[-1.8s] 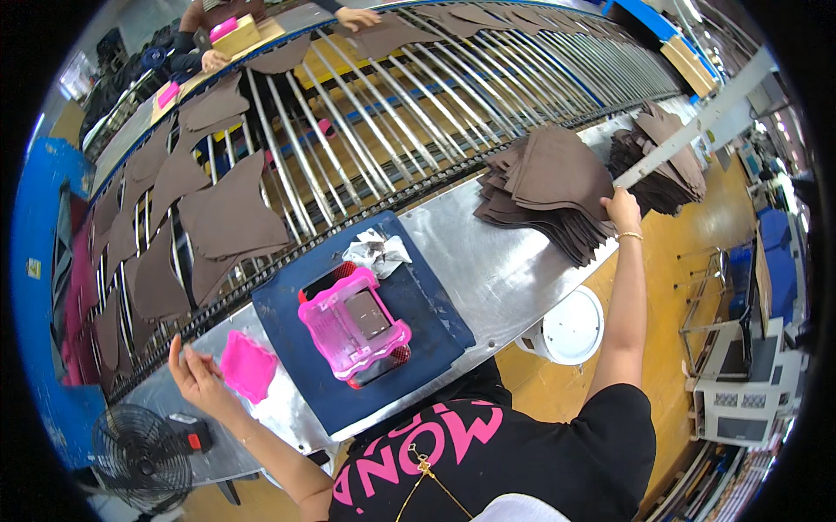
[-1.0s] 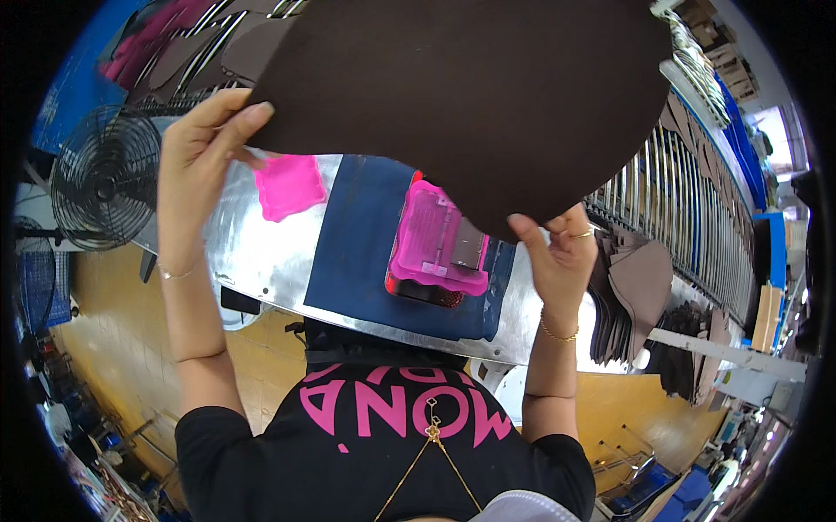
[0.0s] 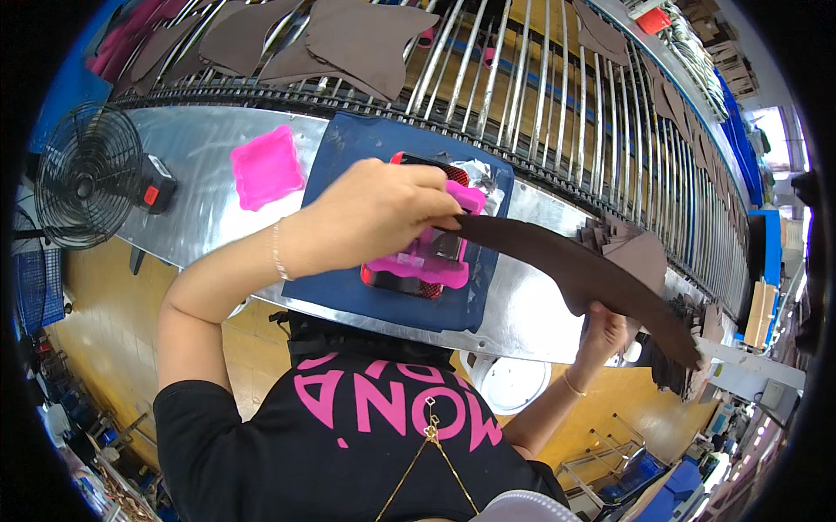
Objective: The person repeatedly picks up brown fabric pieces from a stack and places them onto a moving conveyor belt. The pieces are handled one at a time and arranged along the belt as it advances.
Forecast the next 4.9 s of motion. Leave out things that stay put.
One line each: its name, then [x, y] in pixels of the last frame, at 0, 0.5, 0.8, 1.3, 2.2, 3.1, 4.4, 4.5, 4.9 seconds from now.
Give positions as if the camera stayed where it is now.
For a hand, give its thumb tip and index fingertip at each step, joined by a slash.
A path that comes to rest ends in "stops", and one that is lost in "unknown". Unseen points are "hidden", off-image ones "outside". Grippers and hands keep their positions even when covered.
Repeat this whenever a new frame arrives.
brown fabric piece: [588, 274] [557, 88] [490, 76] [466, 80] stops
brown fabric piece: [640, 261] [640, 261] [640, 261] [640, 261] [634, 271] [728, 195] [559, 244] [563, 264] [622, 253]
left hand: [442, 224]/[449, 208] [456, 99]/[445, 91] [419, 88]/[411, 84] [387, 92]/[377, 74] [347, 91]/[343, 58] [482, 133]/[497, 70] [380, 191]/[380, 181] [419, 212]/[419, 201] [554, 177]/[549, 172]
right hand: [593, 303]/[597, 296] [609, 166]/[614, 163] [539, 121]/[545, 121] [648, 265]/[661, 269] [624, 321]/[636, 334] [709, 304]/[707, 287] [544, 273]/[551, 268] [566, 288]/[572, 284] [642, 293]/[643, 300]

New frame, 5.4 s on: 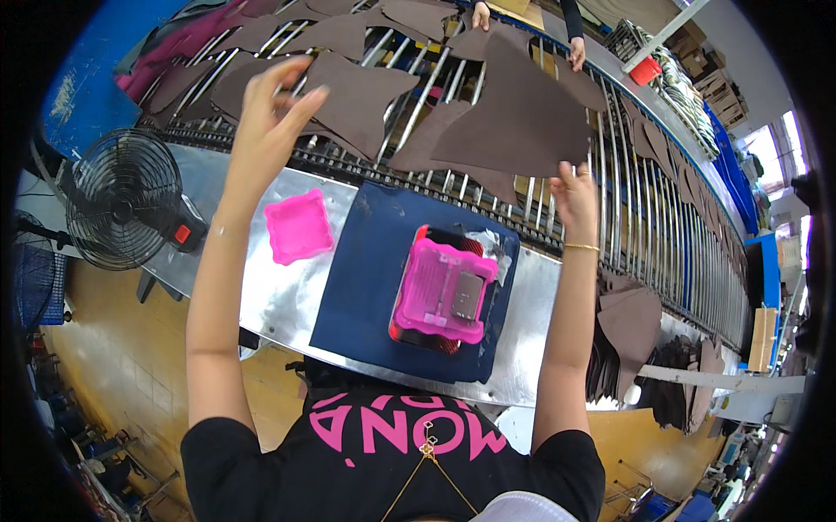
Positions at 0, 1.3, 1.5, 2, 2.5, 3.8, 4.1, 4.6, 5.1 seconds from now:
brown fabric piece: [516, 117] [427, 124] stops
brown fabric piece: [632, 324] [633, 323] [631, 322] [668, 254] [451, 172] [579, 147] [431, 32] [412, 39] [400, 45]
left hand: [320, 95]/[306, 63] [324, 162]/[316, 125] [325, 168]/[317, 128] [472, 197]/[475, 164] [258, 182]/[265, 181] [399, 170]/[401, 153] [285, 159]/[290, 154] [291, 178]/[296, 172] [289, 177]/[295, 174]
right hand: [563, 162]/[566, 157] [626, 355]/[637, 369] [630, 366]/[634, 375] [669, 292]/[672, 292] [478, 269]/[486, 263] [644, 240]/[641, 241] [503, 75]/[502, 73] [459, 59]/[464, 58] [462, 62]/[466, 51]

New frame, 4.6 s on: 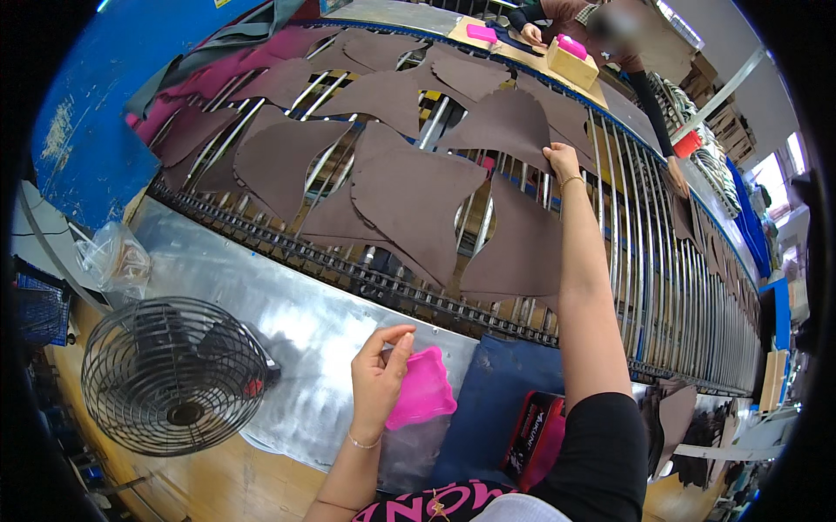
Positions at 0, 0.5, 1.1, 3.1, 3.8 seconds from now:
brown fabric piece: [677, 411] [677, 411] [672, 407] [650, 448] [714, 385]
left hand: [410, 339]/[413, 329] [406, 336]/[410, 329] [382, 314]/[383, 296] [563, 443]/[560, 438] [703, 325]/[681, 324]
right hand: [541, 149]/[543, 147] [551, 160]/[553, 145] [665, 435]/[671, 437] [625, 446]/[629, 442] [724, 411]/[732, 398]

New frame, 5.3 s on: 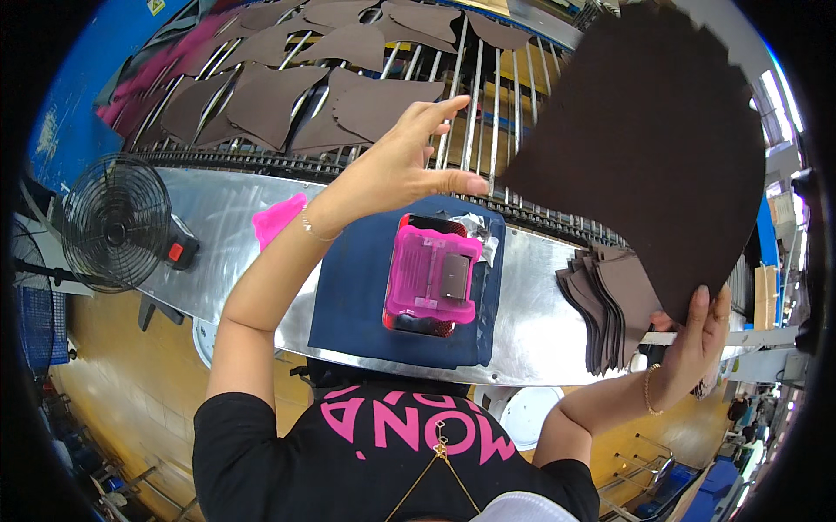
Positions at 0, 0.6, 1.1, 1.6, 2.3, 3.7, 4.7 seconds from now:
brown fabric piece: [653, 150] [437, 137] [536, 251] [636, 250] [456, 90] [342, 95] [342, 95]
left hand: [476, 161]/[469, 112] [235, 190]/[239, 169] [378, 244]/[377, 238] [499, 287]/[507, 258] [401, 113]/[403, 115] [321, 132]/[307, 133] [342, 147]/[332, 133]
right hand: [702, 288]/[700, 270] [467, 262]/[476, 251] [531, 300]/[538, 294] [680, 324]/[682, 314] [701, 177]/[712, 161] [619, 326]/[632, 336] [632, 338]/[636, 350]

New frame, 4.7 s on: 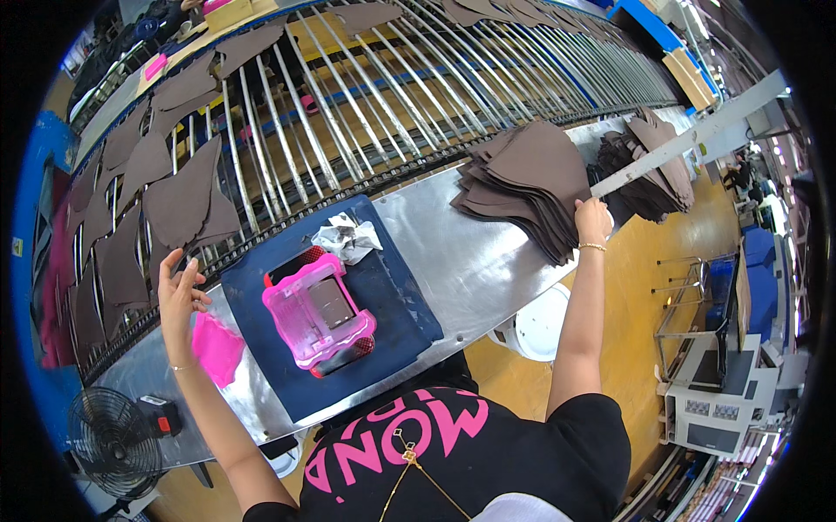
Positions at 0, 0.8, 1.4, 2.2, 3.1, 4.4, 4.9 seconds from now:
brown fabric piece: [542, 163] [486, 77] [213, 234] [442, 248] [280, 164] [254, 190] [254, 190]
brown fabric piece: hidden [531, 168] [531, 168] [531, 168] [531, 168] [542, 156] [204, 197]
left hand: [191, 260]/[182, 251] [258, 230]/[240, 195] [144, 379]/[139, 363] [326, 304]/[322, 294] [247, 220]/[235, 223] [216, 245]/[195, 224] [189, 270]/[199, 264]
right hand: [577, 200]/[590, 207] [594, 140]/[586, 135] [328, 292]/[323, 272] [512, 229]/[515, 222] [349, 154]/[355, 147] [588, 169]/[592, 163] [416, 169]/[423, 157]

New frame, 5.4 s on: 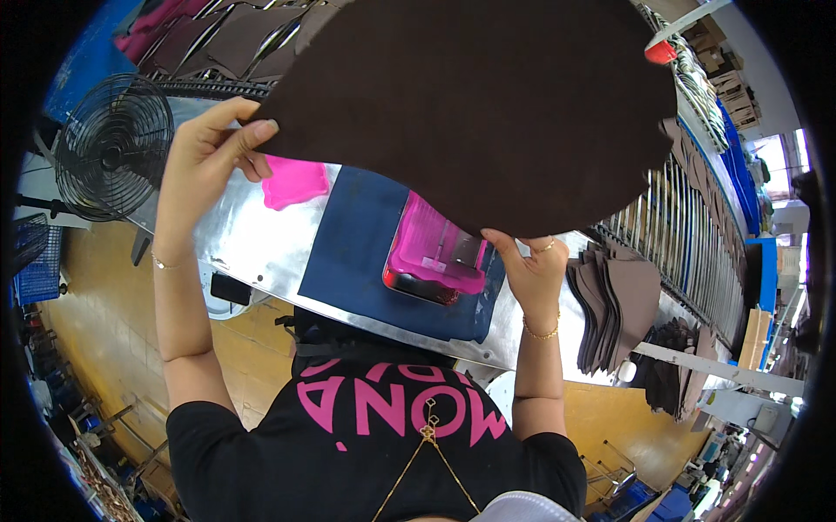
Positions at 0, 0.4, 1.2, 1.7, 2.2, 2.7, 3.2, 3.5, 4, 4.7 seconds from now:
brown fabric piece: [477, 111] [557, 248] [638, 126] [457, 63] [434, 74] stops
brown fabric piece: [635, 294] [635, 294] [635, 294] [635, 294] [635, 294] [633, 295] [642, 294] [699, 178] [488, 90] [563, 257]
left hand: [266, 128]/[272, 122] [407, 198]/[406, 191] [579, 36]/[581, 16] [277, 65]/[266, 35] [271, 108]/[257, 75] [330, 97]/[330, 63] [333, 102]/[332, 62] [461, 136]/[469, 75] [246, 100]/[254, 80] [421, 190]/[424, 182]
right hand: [488, 232]/[498, 223] [539, 291]/[549, 279] [689, 202]/[687, 203] [506, 102]/[511, 99] [506, 103]/[511, 109] [622, 334]/[629, 355] [653, 332]/[658, 332] [721, 292]/[720, 284] [490, 222]/[502, 209] [540, 297]/[546, 290]

